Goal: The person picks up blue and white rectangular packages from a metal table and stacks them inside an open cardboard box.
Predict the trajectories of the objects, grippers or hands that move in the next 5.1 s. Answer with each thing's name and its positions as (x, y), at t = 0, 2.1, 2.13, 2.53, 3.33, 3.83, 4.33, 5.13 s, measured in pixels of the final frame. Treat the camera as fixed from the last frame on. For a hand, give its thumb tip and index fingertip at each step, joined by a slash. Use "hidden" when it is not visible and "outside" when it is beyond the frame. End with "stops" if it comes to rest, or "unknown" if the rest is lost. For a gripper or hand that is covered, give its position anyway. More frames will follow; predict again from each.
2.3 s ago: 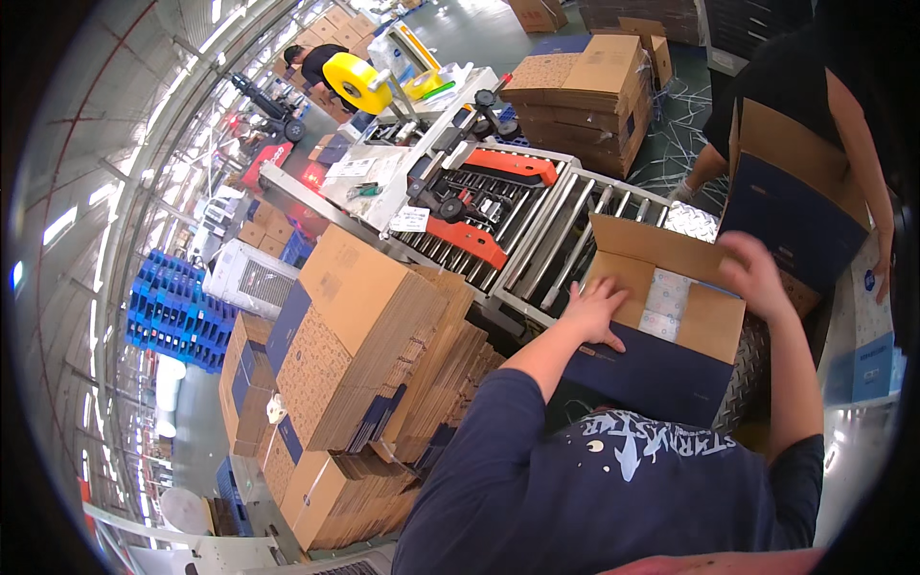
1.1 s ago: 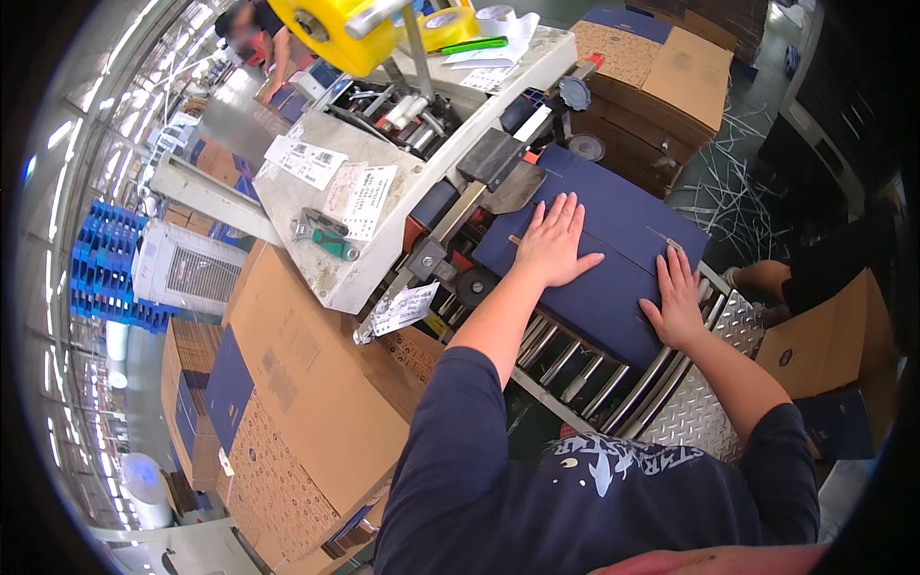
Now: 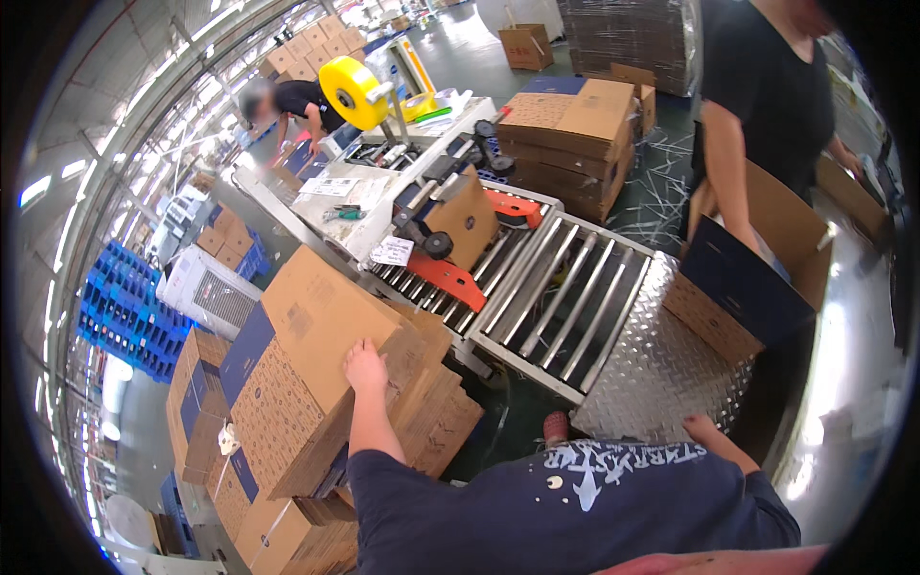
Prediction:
navy and brown cardboard box: (305, 367) (701, 337) (713, 339) (702, 355) (722, 388) (664, 342) (700, 395) (630, 379)
left hand: (385, 356)/(366, 340) (603, 279)/(621, 212) (624, 300)/(649, 237) (633, 411)/(666, 372) (603, 333)/(614, 326) (613, 330)/(637, 323) (613, 370)/(634, 347) (591, 383)/(586, 334)
right hand: (681, 424)/(682, 421) (809, 391)/(806, 366) (808, 375)/(809, 349) (732, 404)/(735, 368) (773, 408)/(785, 388) (755, 393)/(742, 378) (774, 454)/(783, 425) (845, 403)/(856, 388)

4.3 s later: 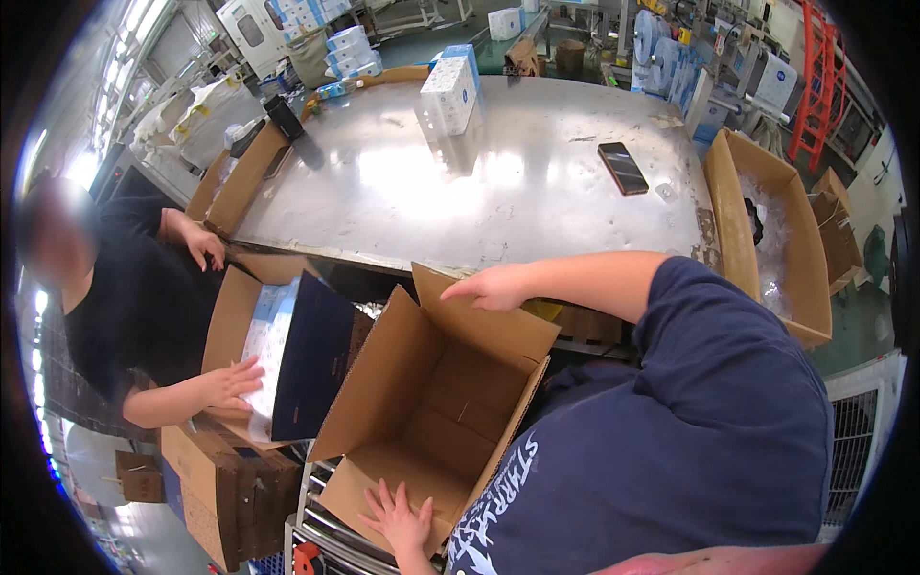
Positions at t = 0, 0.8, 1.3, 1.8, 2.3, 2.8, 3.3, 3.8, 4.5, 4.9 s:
navy and brown cardboard box: (431, 410) (437, 425) (436, 404) (438, 395) (429, 390) (431, 395) (424, 385) (410, 394) (421, 373) (425, 384)
blue and white package: (448, 93) (448, 93) (431, 96) (427, 136) (417, 140) (413, 149) (397, 175) (408, 195) (405, 181) (420, 170)
left hand: (428, 505)/(400, 488) (450, 509)/(403, 518) (463, 496)/(429, 497) (461, 485)/(451, 482) (457, 483)/(444, 475) (458, 483)/(447, 477) (452, 474)/(447, 472) (441, 449)/(424, 437) (435, 450)/(429, 442) (447, 472)/(431, 467)
right hand: (476, 306)/(444, 301) (417, 200)/(403, 184) (431, 136)/(427, 130) (446, 187)/(427, 160) (435, 186)/(401, 176) (427, 192)/(393, 185) (420, 190)/(398, 169) (429, 178)/(400, 160) (421, 183)/(397, 163) (436, 119)/(432, 105)

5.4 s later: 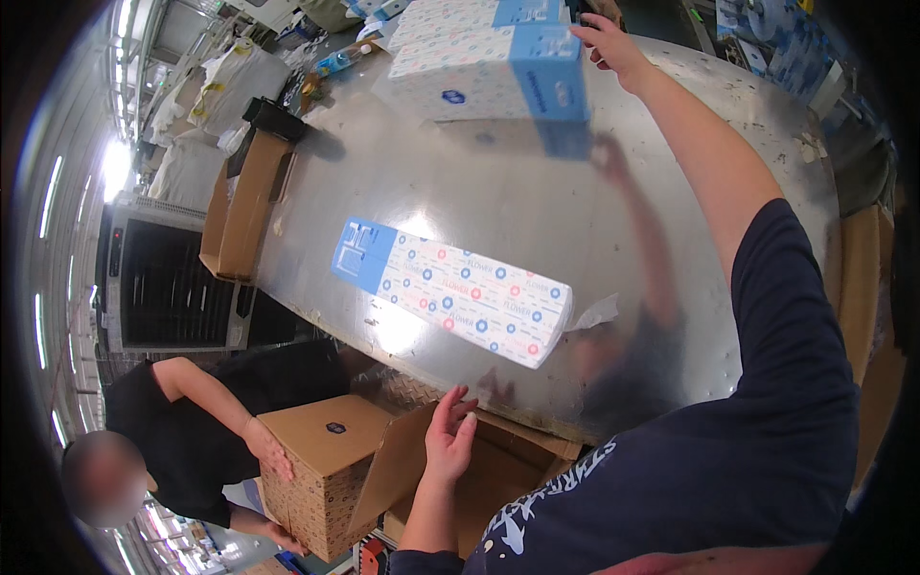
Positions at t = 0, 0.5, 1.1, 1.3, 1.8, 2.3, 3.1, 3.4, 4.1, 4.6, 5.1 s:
blue and white package: (453, 292) (456, 283) (439, 278) (495, 343) (424, 350) (258, 493) (444, 460) hidden hidden hidden hidden
blue and white package: (489, 75) (452, 203) (467, 211) (546, 275) (516, 288) (397, 492) hidden hidden hidden hidden hidden
blue and white package: (482, 14) (482, 14) (448, 131) (593, 212) (621, 261) (501, 540) hidden hidden hidden hidden hidden
blue and white package: hidden hidden hidden (488, 42) (488, 42) (488, 42) (582, 96) (579, 98) (500, 307) (449, 283) (449, 283)
blue and white package: hidden hidden (438, 86) (438, 86) (438, 86) (438, 86) (438, 86) (438, 86) (438, 86) (396, 108) (495, 201)
blue and white package: hidden hidden hidden hidden hidden hidden (495, 43) (495, 43) (495, 43) (495, 43) (521, 70)
left hand: (471, 419)/(454, 389) (449, 292)/(413, 266) (445, 293)/(402, 267) (508, 377)/(482, 330) (497, 462)/(474, 415) outside/(302, 554) (493, 463)/(446, 438) (505, 456)/(466, 428) (480, 453)/(482, 459) (470, 327)/(429, 305) (466, 327)/(428, 305)
right hand: (568, 30)/(574, 22) (524, 174)/(501, 144) (537, 194)/(502, 140) (638, 240)/(623, 184) (659, 375)/(613, 305) (565, 554)/(538, 540) (527, 167)/(520, 119) (522, 167)/(517, 118) (583, 363)/(526, 310) (418, 110)/(412, 78) (576, 54)/outside

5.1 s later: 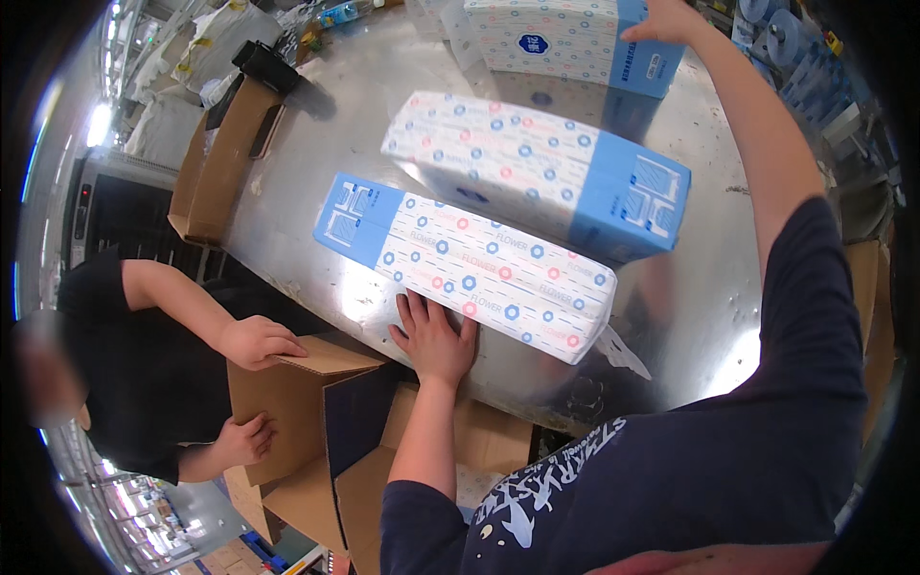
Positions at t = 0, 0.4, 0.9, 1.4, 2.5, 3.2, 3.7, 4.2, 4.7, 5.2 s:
navy and brown cardboard box: (438, 474) (438, 474) (438, 474) (438, 474) (438, 474) (466, 541) (471, 544) (472, 555) (462, 559) outside
blue and white package: (467, 266) (441, 266) (514, 356) outside (431, 518) (431, 518) (431, 518) (431, 518) hidden hidden
blue and white package: (535, 172) (535, 172) (588, 315) outside (475, 520) (475, 520) (475, 520) (475, 520) hidden hidden
blue and white package: (575, 40) (543, 74) (663, 278) (612, 538) (516, 523) (516, 523) (516, 523) (516, 523) hidden hidden
left hand: (473, 315)/(430, 287) (437, 311)/(401, 289) (527, 401)/(521, 360) outside (489, 528)/(468, 508) (447, 528)/(436, 519) outside outside/(531, 571) (450, 558)/(422, 543) (369, 570)/(348, 570)
right hand: (629, 38)/outside (588, 128)/(541, 49) (672, 227)/(636, 213) outside/(595, 556) (794, 246)/(798, 253) (538, 506)/(538, 514) (571, 437)/(570, 416) (525, 510)/(488, 506) (507, 510)/(483, 502) (412, 561)/(380, 552)

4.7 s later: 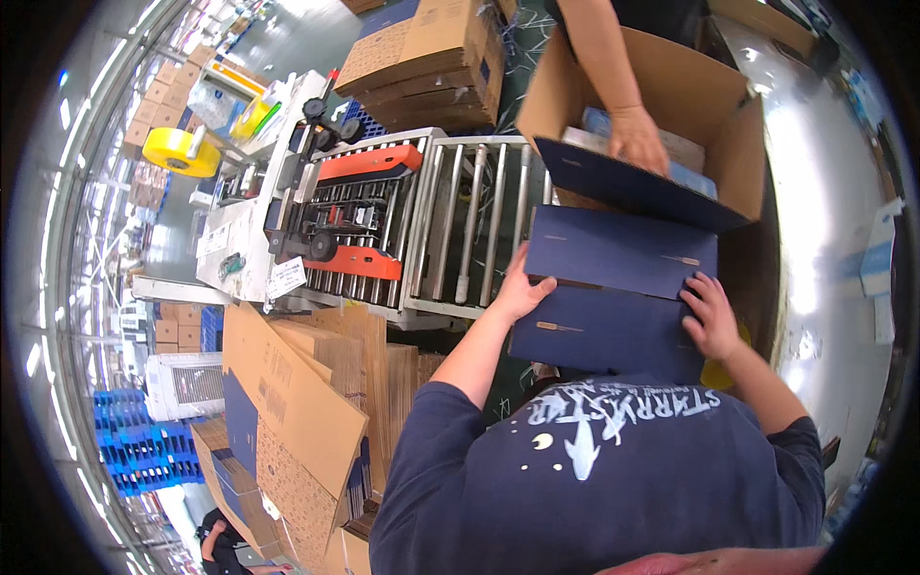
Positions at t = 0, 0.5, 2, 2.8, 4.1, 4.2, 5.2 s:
navy and brown cardboard box: (615, 295) (409, 188) (311, 236) hidden hidden hidden hidden
navy and brown cardboard box: (287, 424) (287, 424) (287, 434) (555, 371) (581, 264) (593, 261) (540, 285)
left hand: (556, 281)/(542, 242) (434, 188)/(412, 163) (374, 432)/(342, 402) (738, 436)/(737, 420) (568, 341)/(587, 275) (578, 317)/(583, 248) (457, 285)/(460, 264)
right hand: (687, 322)/(689, 295) (492, 237)/(494, 194) (630, 328)/(630, 321) (668, 351)/(586, 263) (715, 174)/(691, 150) (721, 132)/(700, 106) (749, 244)/(716, 233)

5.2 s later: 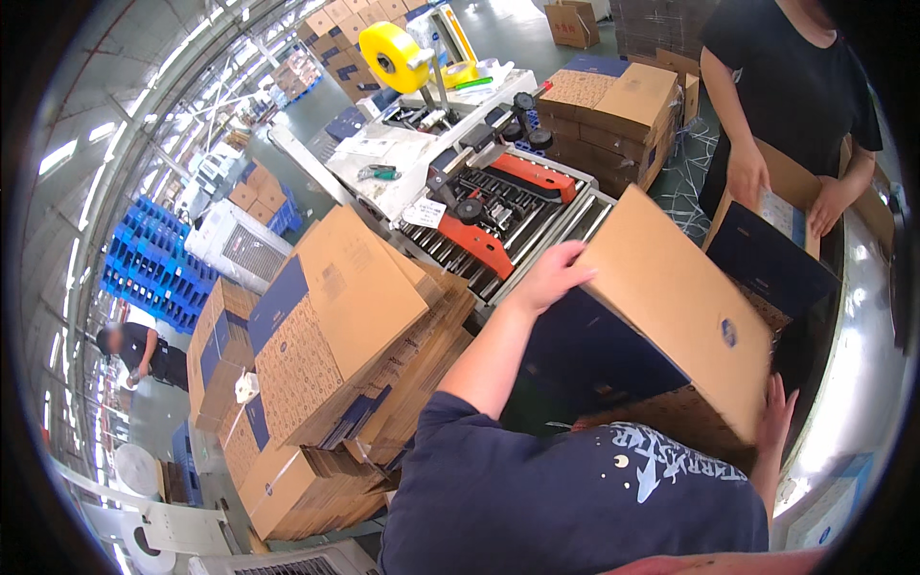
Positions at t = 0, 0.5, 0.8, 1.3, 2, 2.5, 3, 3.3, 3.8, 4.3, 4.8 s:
navy and brown cardboard box: (647, 331) (690, 359) (676, 365) (691, 392) (753, 348) stops
blue and white package: hidden hidden hidden hidden (792, 469) (794, 481) (791, 484) (790, 479) (811, 448) (810, 453) (789, 465)
blue and white package: hidden hidden hidden hidden hidden hidden (826, 507) (824, 513) (835, 490) (835, 490) (800, 520)
left hand: (607, 286)/(612, 275) (611, 366)/(624, 346) (614, 342)/(627, 333) (633, 381)/(632, 325) (765, 474)/(787, 447) (781, 467)/(804, 430) (781, 478)/(809, 439) (780, 470)/(812, 440) (818, 437)/(824, 430) (818, 440)/(826, 433) (804, 468)/(804, 462)
right hand: (796, 391)/(776, 373) (766, 441)/(778, 404) (708, 449)/(744, 442) (807, 470)/(810, 471) (827, 487)/(821, 491) unknown

